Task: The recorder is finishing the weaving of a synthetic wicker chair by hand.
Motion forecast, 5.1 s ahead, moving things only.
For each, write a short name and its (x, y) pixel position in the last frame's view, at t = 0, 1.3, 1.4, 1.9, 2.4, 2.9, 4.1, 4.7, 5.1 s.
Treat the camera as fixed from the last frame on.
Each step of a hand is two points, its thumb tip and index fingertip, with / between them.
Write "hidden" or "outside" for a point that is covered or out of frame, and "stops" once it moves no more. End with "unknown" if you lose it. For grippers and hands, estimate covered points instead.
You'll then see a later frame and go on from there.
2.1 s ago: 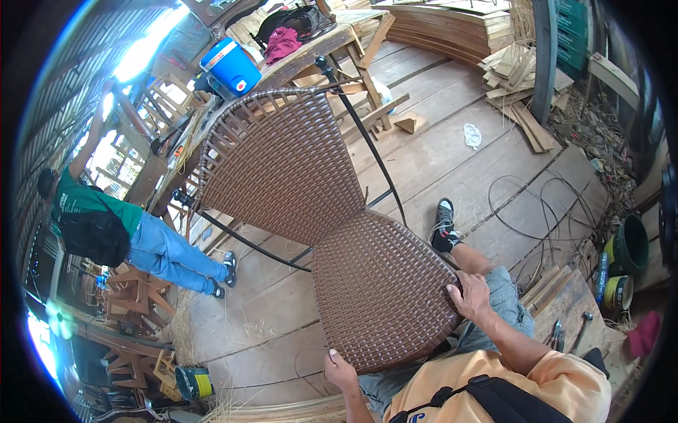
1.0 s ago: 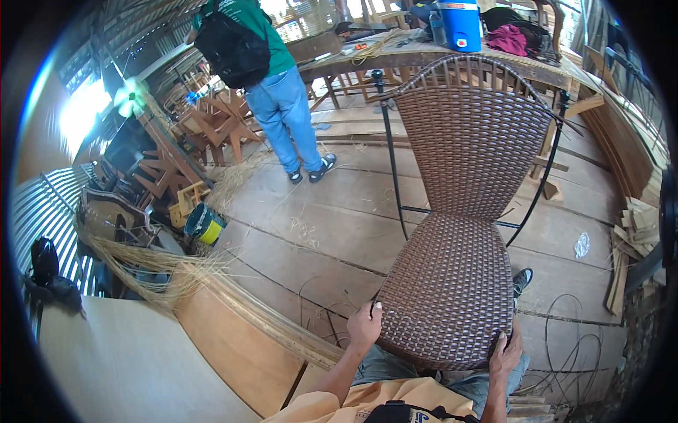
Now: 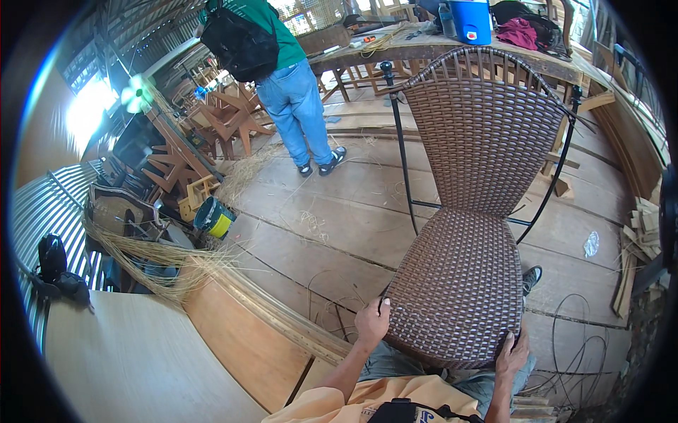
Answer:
brown wicker chair with black metal frame: (474, 215) (473, 214) (473, 213) (474, 212) (481, 215) (497, 222) (503, 228) (517, 240) (517, 248)
long brown synthetic wicker strands: (575, 341) (575, 341) (575, 341) (575, 341) (575, 341) (575, 341) (568, 342) (563, 337) (590, 340)
left hand: (386, 301)/(382, 300) (407, 263)/(405, 268) (406, 262)/(403, 265) (404, 258)/(404, 257) (411, 261)/(401, 249) (480, 350)/(489, 320) (476, 335)/(477, 307) (502, 328)/(498, 299) (562, 312)/(546, 323)
right hand: (514, 334)/(522, 323) (507, 335)/(516, 328) (504, 335)/(515, 328) (501, 335)/(512, 329) (501, 335)/(510, 330) (502, 335)/(511, 328) (544, 354)/(546, 353) (557, 309)/(554, 305) (601, 337)/(598, 332)

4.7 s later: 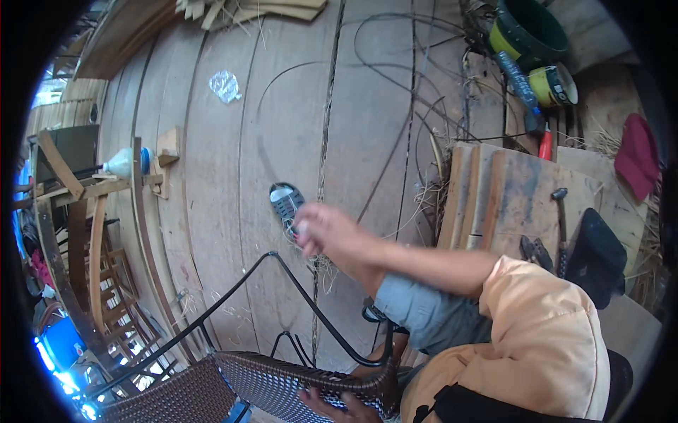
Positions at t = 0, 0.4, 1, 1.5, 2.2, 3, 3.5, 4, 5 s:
brown wicker chair with black metal frame: (233, 383) (244, 403) (244, 403) (244, 403) (244, 403) (244, 403) (244, 403) (244, 403) (269, 367)
long brown synthetic wicker strands: (355, 201) (345, 346) (379, 277) (273, 390) (281, 375) (491, 219) (308, 402) (231, 421) (248, 303)
short wicker and straw scraps: hidden hidden (447, 141) (447, 141) (447, 141) (447, 141) (447, 141) (447, 141) (434, 97)
left hand: (341, 394)/(308, 390) outside/(321, 417) outside (291, 415)/(275, 395) (240, 421)/outside (238, 422)/(250, 421) (308, 405)/(310, 402) outside (254, 390)/(248, 391)
right hand: (305, 225)/(300, 227) (345, 271)/(330, 274) (480, 95)/(477, 103) (265, 397)/(251, 394) (335, 312)/(330, 301) (505, 122)/(504, 126) outside (390, 181)/(390, 182) (435, 77)/(439, 78)

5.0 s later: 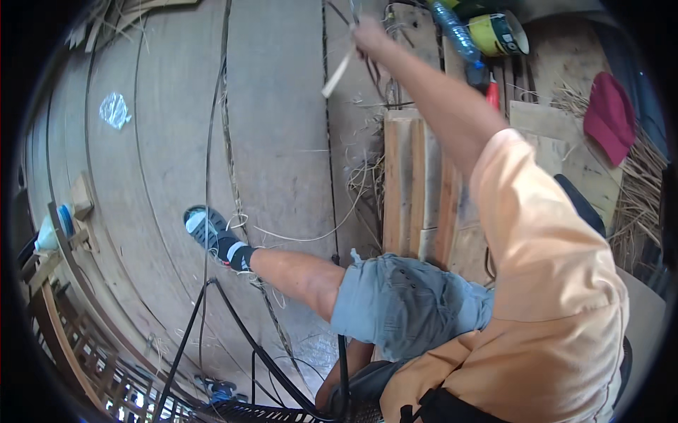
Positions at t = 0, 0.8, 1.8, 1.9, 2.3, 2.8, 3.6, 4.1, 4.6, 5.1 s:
brown wicker chair with black metal frame: (254, 410) (231, 420) outside outside outside outside outside outside (231, 419) (223, 410)
long brown synthetic wicker strands: (206, 365) outside outside outside outside outside outside (417, 303) (408, 138) (396, 344)
short wicker and straw scraps: (355, 58) (372, 190) (343, 110) (354, 83) (413, 43) hidden hidden hidden hidden hidden
left hand: outside outside outside outside outside/(251, 422) outside outside outside (352, 416)/outside (356, 412)/(348, 417)
right hand: (354, 34)/(359, 35) (350, 195)/(357, 192) (335, 85)/(334, 84) (349, 60)/(351, 61) (417, 27)/(428, 31) outside/(321, 419) outside unknown

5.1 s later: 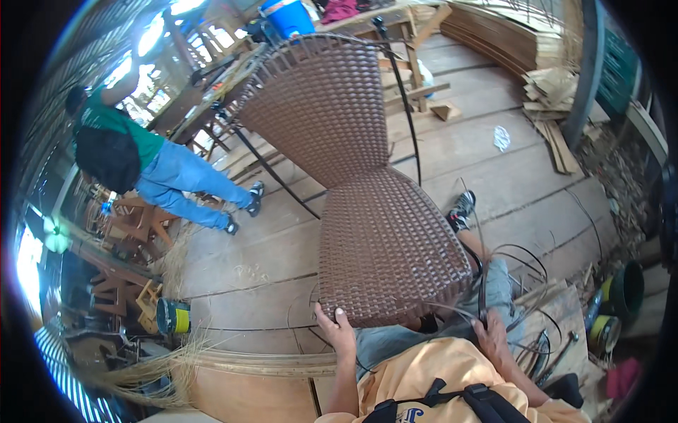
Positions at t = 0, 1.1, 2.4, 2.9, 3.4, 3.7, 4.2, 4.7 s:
long brown synthetic wicker strands: (489, 296) (498, 299) (513, 253) (508, 248) (510, 253) (509, 254) (505, 260) (505, 260)
left hand: (337, 312)/(317, 305) (361, 226)/(341, 215) (384, 209)/(367, 198) (384, 210)/(366, 199) (383, 209)/(366, 198) (383, 211)/(367, 199) (381, 213)/(365, 201) (378, 214)/(362, 203)
right hand: (474, 325)/(481, 320) (466, 314)/(472, 307) (505, 262)/(499, 272) (503, 260)/(500, 272) (503, 260)/(500, 272) (502, 263)/(500, 274) stops

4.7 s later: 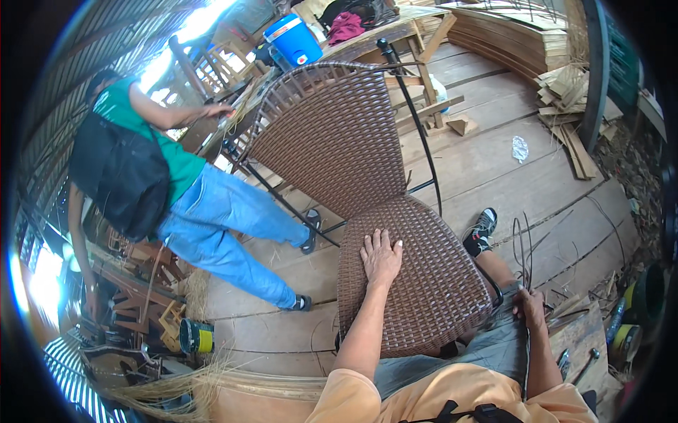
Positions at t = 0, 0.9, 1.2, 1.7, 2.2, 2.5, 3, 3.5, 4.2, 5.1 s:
long brown synthetic wicker strands: (528, 280) (522, 278) (520, 282) (519, 283) (517, 282) (549, 276) (658, 193) (600, 300) stops
left hand: (399, 243)/(383, 231) (394, 243)/(379, 232) (393, 245)/(379, 233) (393, 243)/(379, 232) (391, 245)/(376, 233) (387, 241)/(374, 229) (381, 239)/(369, 227) (383, 262)/(374, 248) (358, 292)/(352, 282) (305, 244)/(313, 243)
right hand: (521, 287)/(518, 299) (518, 287)/(512, 299) (516, 288)/(511, 300) (515, 287)/(510, 300) (513, 290)/(509, 302) (539, 267)/(540, 271) (659, 218)/(662, 218) (626, 317)/(629, 310) (493, 278)/(497, 268) (481, 255)/(492, 263)

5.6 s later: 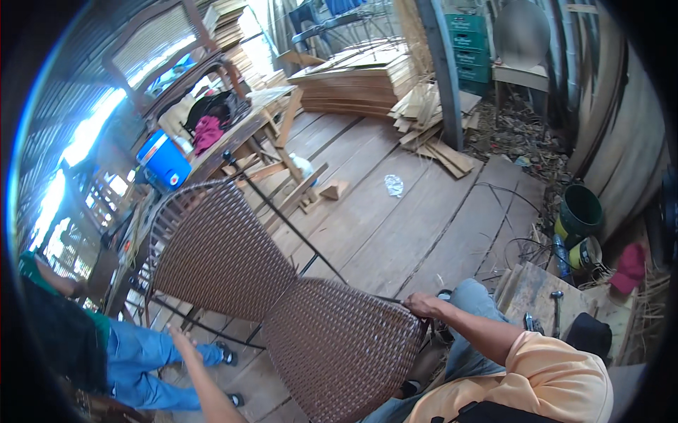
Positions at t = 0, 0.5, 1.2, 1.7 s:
brown wicker chair with black metal frame: (281, 301) (280, 303) (268, 275) (278, 287)
left hand: (172, 321)/(176, 323) (161, 308)/(179, 312) (155, 287)/(175, 291) (184, 311)/(196, 312)
right hand: (404, 307)/(408, 309) (394, 317)/(397, 317) (390, 295)/(395, 299) (410, 299)/(413, 300)

